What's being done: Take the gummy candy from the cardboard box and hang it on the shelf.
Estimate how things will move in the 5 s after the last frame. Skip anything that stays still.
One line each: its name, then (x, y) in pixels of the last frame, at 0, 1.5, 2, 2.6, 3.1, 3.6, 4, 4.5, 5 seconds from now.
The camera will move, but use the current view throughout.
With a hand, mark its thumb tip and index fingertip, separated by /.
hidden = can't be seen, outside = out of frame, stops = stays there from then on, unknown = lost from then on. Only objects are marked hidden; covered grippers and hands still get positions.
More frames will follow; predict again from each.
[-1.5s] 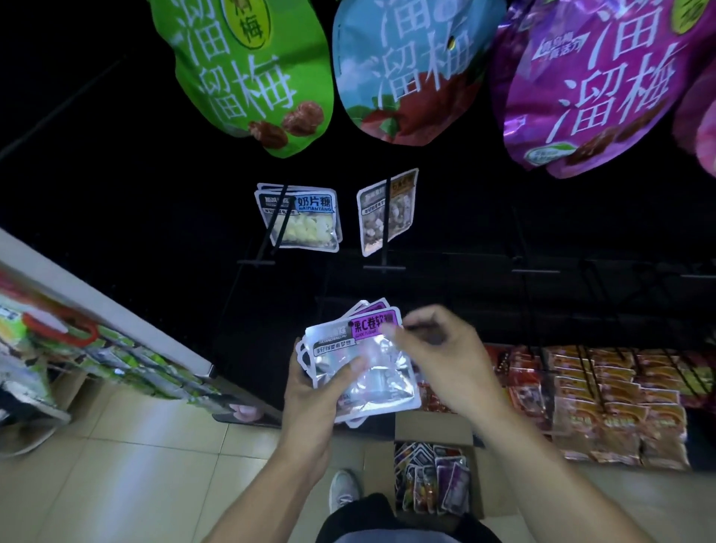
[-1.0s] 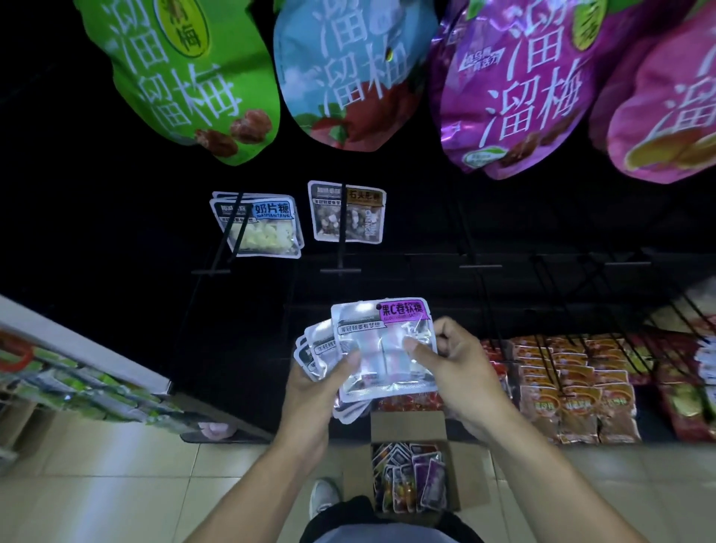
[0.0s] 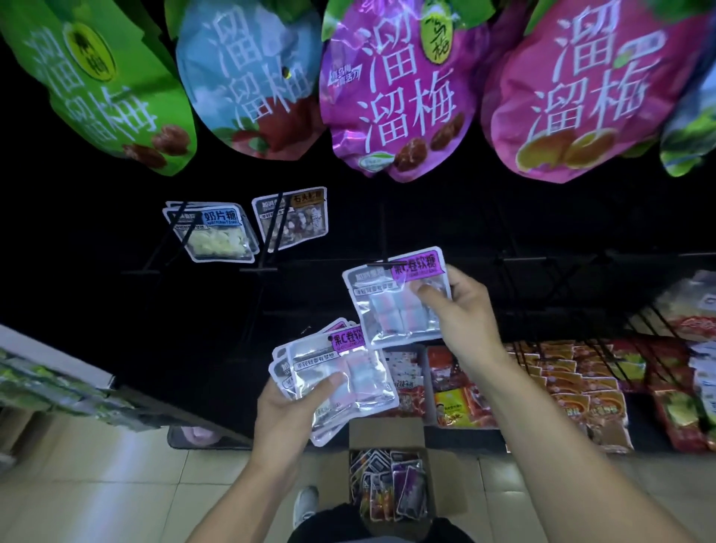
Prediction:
purple-label gummy roll packet: (398, 299) (390, 285) (381, 224) (388, 211) stops
purple-label gummy roll packet: (343, 374) (334, 379) (327, 368) (361, 334) (388, 350) (411, 318) (388, 278) (395, 278) (393, 282)
left hand: (345, 384)/(327, 360) (326, 381)/(314, 358) (319, 373)/(311, 349) (363, 344)/(346, 324) (365, 345)/(357, 330) (312, 332)/(304, 333) (304, 349)/(296, 342) (312, 353)/(304, 345) (315, 353)/(309, 347)
right hand: (414, 283)/(406, 273) (406, 270)/(399, 272) (389, 214)/(388, 223) (374, 329)/(385, 308) (398, 320)/(399, 315) (418, 290)/(414, 287) (396, 254)/(396, 251) (404, 258)/(404, 253) (404, 267)/(403, 261)

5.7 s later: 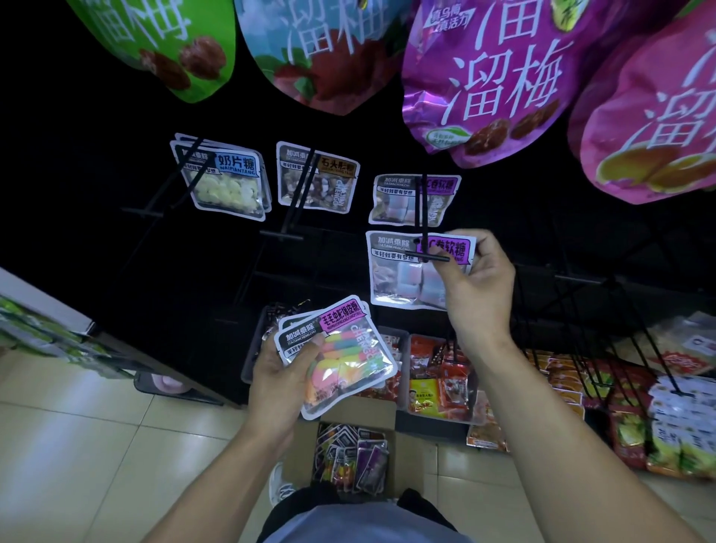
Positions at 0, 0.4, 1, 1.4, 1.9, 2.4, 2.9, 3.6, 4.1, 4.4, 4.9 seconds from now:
purple-label gummy roll packet: (420, 270) (419, 277) (405, 215) stops
colorful gummy worm packet: (339, 356) (327, 356) (329, 362) (343, 340) (463, 340) (618, 344) (614, 308) (593, 303) (538, 219) (578, 210) (578, 210)
colorful gummy worm packet: hidden hidden (300, 319) (304, 298) (361, 334) (466, 360) (464, 362) (454, 368) (449, 369) (457, 360) (519, 296)
left hand: (321, 340)/(317, 330) (316, 341)/(311, 333) (323, 344)/(324, 331) (339, 327)/(335, 314) (345, 320)/(360, 314) (480, 353)/(487, 351) (482, 358)/(483, 359) (465, 369)/(477, 365) (454, 379)/(464, 363) (458, 368)/(468, 351) (504, 356)/(489, 320)
right hand: (432, 249)/(445, 242) (430, 257)/(442, 247) (430, 209)/(436, 210) (413, 262)/(418, 262) (476, 342)/(479, 336) (586, 327)/(580, 311) (569, 276)/(564, 276) (559, 268)/(558, 271) (526, 207)/(529, 214) (534, 278)/(520, 279) (574, 275)/(572, 279)

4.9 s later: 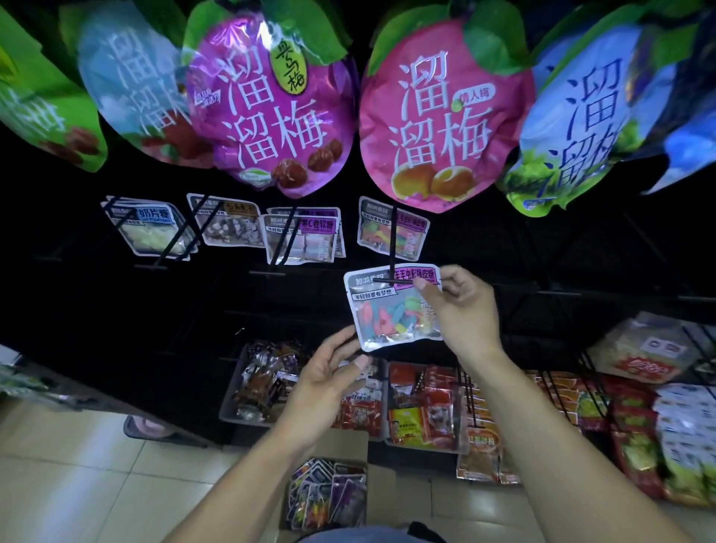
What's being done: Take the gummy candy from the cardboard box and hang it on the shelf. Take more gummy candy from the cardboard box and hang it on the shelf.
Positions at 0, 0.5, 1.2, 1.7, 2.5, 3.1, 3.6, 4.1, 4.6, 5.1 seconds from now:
colorful gummy worm packet: (395, 306) (396, 292) (388, 237) stops
stack of gummy candy packets: (326, 498) (326, 498) (326, 498) (326, 498) (326, 498) (326, 498) (326, 498) (313, 501) (317, 505) (318, 512)
left hand: (364, 360)/(358, 328) (371, 348)/(364, 308) (320, 366)/(305, 336) (310, 466)/(301, 438) outside/(287, 523) (314, 526)/(301, 486) (321, 503)/(315, 498) (300, 509)/(297, 499) (311, 517)/(308, 474) (309, 518)/(308, 501)
right hand: (419, 280)/(420, 284) (421, 263)/(421, 271) (415, 235)/(422, 240) (381, 372)/(380, 361) outside/(318, 521) (334, 511)/(325, 491) (346, 515)/(343, 497) (322, 493)/(324, 464) (332, 495)/(329, 495) (343, 498)/(329, 484)

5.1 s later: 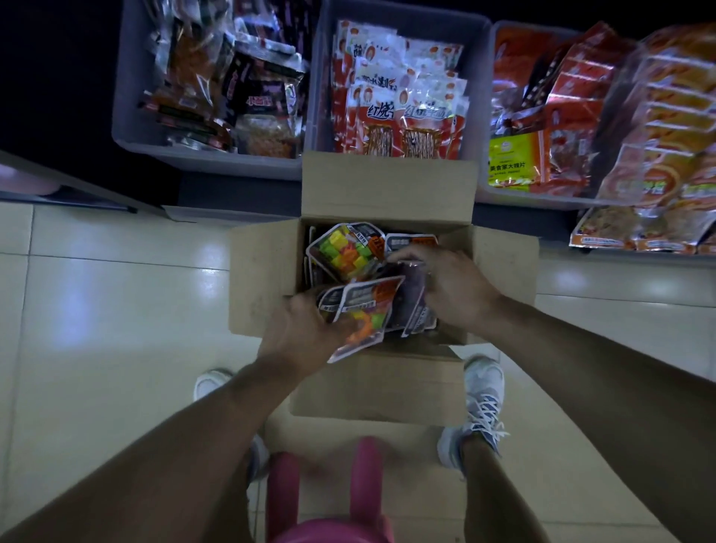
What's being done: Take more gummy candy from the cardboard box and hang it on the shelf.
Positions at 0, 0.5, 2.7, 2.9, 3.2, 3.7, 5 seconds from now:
stack of gummy candy packets: (371, 308) (384, 295) hidden hidden hidden hidden hidden
left hand: (355, 320)/(346, 291) (373, 301)/(344, 268) unknown

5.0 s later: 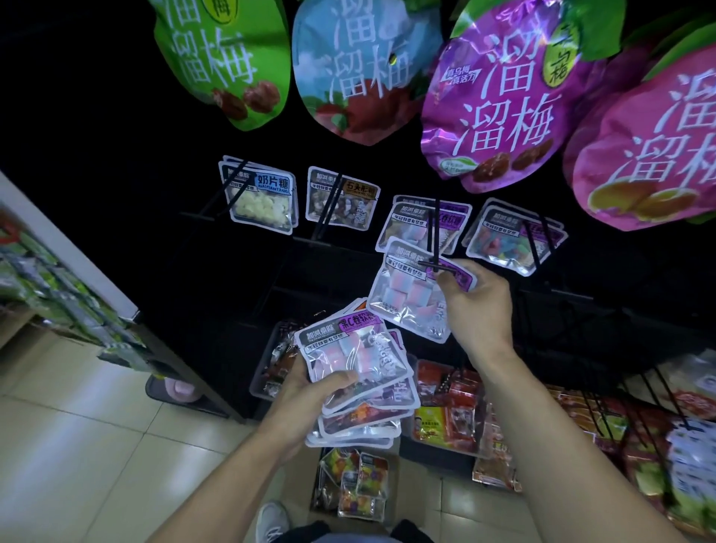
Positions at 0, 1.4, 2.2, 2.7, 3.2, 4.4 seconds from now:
stack of gummy candy packets: (357, 378) (385, 382) (375, 382) (380, 379) (370, 381) (347, 387)
purple-label gummy roll packet: (417, 290) (415, 245) stops
purple-label gummy roll packet: (354, 358) (391, 336) (394, 328) (394, 314) (390, 300) (424, 252)
purple-label gummy roll packet: hidden hidden (398, 387) (391, 371) (376, 366) (351, 371)
left hand: (359, 380)/(343, 354) (408, 354)/(373, 319) (405, 369)/(323, 307) (395, 371)/(362, 329) (385, 366)/(358, 340) (350, 388)/(342, 362)
right hand: (439, 269)/(436, 261) (413, 335)/(422, 326) (421, 319)/(429, 322) (421, 304)/(423, 314) (416, 287)/(415, 286) (446, 231)/(447, 237)

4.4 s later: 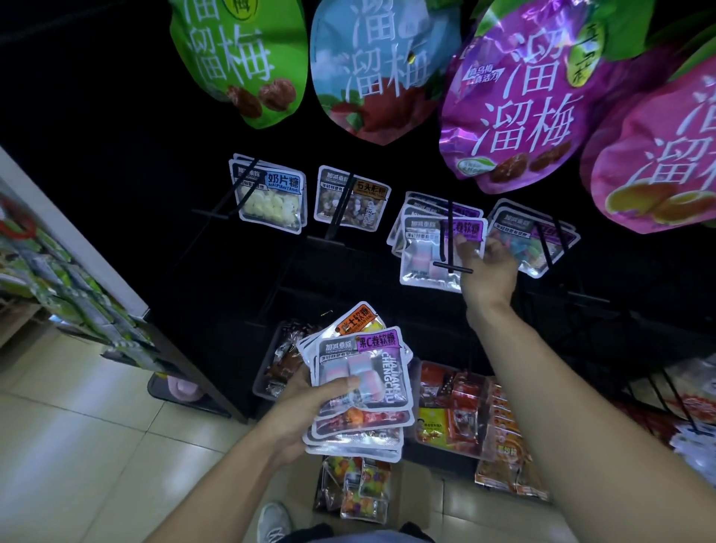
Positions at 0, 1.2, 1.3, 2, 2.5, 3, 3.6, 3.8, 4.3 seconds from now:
stack of gummy candy packets: (358, 387) (365, 379) (363, 379) (352, 373) (348, 375) (349, 376) (341, 369) (345, 367) (350, 361)
purple-label gummy roll packet: (441, 253) (446, 234) stops
purple-label gummy roll packet: (362, 372) (403, 338) (402, 338) (438, 296) (439, 295) (440, 285) (441, 251) stops
orange-label gummy cube packet: hidden (371, 388) (371, 388) (356, 377) (354, 379) (354, 381) (347, 375) (352, 377) (362, 363)
left hand: (362, 389)/(352, 362) (390, 361)/(350, 327) (384, 361)/(354, 329) (350, 369)/(340, 350) (347, 370)/(339, 352) (347, 373)/(338, 354) (337, 367)/(328, 346) (343, 366)/(334, 343) (360, 344)/(330, 324)
right hand: (457, 232)/(459, 238) (405, 325)/(418, 320) (407, 324)/(420, 314) (441, 296)/(446, 276) (446, 292)/(451, 277) (444, 283)/(451, 272) (433, 286)/(441, 295) (381, 327)/(399, 306) (368, 362)/(392, 328)

